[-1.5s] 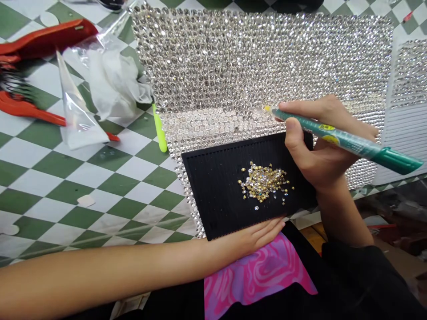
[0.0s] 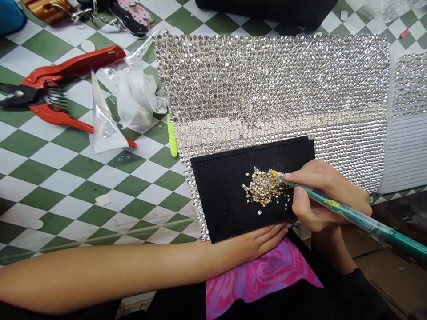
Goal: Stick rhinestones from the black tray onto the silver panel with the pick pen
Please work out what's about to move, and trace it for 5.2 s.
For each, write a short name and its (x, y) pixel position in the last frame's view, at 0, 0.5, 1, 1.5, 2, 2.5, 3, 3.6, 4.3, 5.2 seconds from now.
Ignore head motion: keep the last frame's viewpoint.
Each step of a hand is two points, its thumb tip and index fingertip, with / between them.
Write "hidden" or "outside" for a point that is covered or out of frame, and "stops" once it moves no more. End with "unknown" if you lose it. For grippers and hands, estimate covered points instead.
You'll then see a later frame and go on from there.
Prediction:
green pick pen with yellow tip: (347, 212) (356, 189) (330, 137) (349, 192) (338, 207) (329, 202) (334, 136) (322, 140) (338, 197) (310, 125)
right hand: (297, 184)/(285, 178) (321, 167)/(304, 161) (280, 126)/(271, 126) (297, 168)/(285, 164) (286, 184)/(274, 182) (280, 181)/(270, 176) (275, 130)/(265, 121) (268, 134)/(252, 127) (283, 180)/(271, 178) (254, 124)/(246, 125)

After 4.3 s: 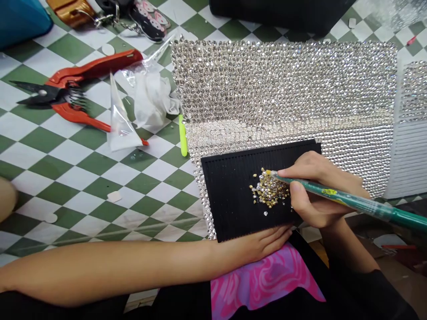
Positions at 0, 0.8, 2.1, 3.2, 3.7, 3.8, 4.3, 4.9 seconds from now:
green pick pen with yellow tip: (347, 199) (320, 128) (340, 186) (344, 197) (341, 189) (338, 166) (314, 115) (322, 115)
right hand: (291, 181)/(279, 179) (265, 126)/(256, 127) (289, 172)/(276, 171) (298, 182)/(284, 185) (296, 172)/(281, 173) (290, 158)/(279, 159) (250, 118)/(251, 128) (261, 119)/(259, 130)

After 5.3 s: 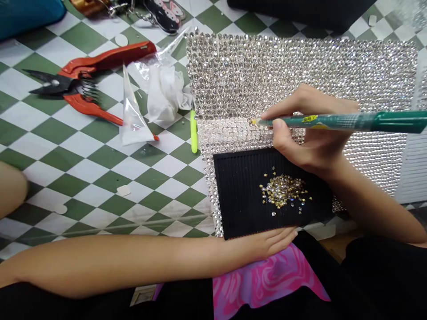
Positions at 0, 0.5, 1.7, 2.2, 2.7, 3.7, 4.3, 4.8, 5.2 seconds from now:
green pick pen with yellow tip: (338, 121) (337, 122) (322, 131) (332, 130) (330, 130) (335, 123) stops
right hand: (274, 122)/(269, 132) (273, 121)/(268, 129) (267, 128)/(258, 132) (272, 129)/(262, 133) (268, 133)/(260, 134) (272, 127)/(266, 133) (271, 127)/(266, 136) (272, 124)/(264, 130) (270, 127)/(264, 134)

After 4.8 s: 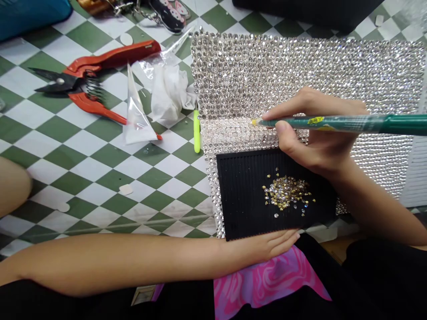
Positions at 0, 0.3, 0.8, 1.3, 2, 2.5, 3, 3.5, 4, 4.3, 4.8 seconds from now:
green pick pen with yellow tip: (341, 124) (339, 124) (346, 123) (350, 158) (356, 200) (358, 187) (334, 117) (353, 120) (363, 199) (368, 198) (368, 199)

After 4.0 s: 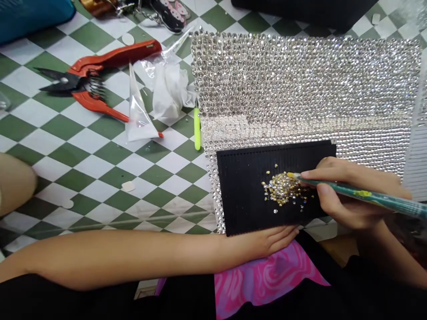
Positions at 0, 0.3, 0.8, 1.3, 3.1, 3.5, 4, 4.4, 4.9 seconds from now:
green pick pen with yellow tip: (359, 193) (364, 191) (364, 193) (363, 191) (366, 160) (330, 120) (332, 124) (346, 163) (359, 200)
right hand: (316, 182)/(302, 180) (320, 181)/(306, 180) (322, 182)/(308, 181) (323, 180)/(307, 180) (326, 155)/(310, 148) (263, 120)/(256, 121) (269, 118)/(261, 119) unknown

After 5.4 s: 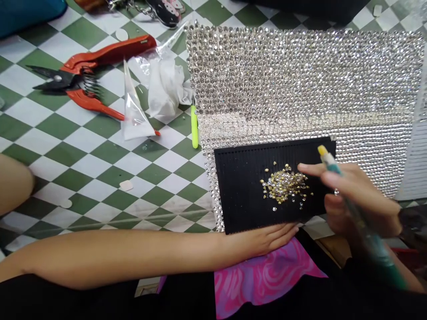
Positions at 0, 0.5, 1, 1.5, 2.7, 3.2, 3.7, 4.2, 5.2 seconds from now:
green pick pen with yellow tip: (349, 210) (341, 220) (347, 213) (331, 211) (338, 175) (333, 176) (332, 175) (332, 177) (373, 222)
pile of gold and silver rhinestones: (285, 182) (286, 180) (297, 181) (290, 177) (295, 175) (292, 179) (301, 180) (296, 175) (283, 182)
left hand: (276, 240)/(296, 232) (285, 247)/(296, 234) (277, 208)/(293, 191) (256, 213)/(275, 188) (289, 199)/(318, 170) (263, 217)/(287, 184) (293, 204)/(315, 189) (280, 204)/(305, 184) (157, 135)/(181, 120)

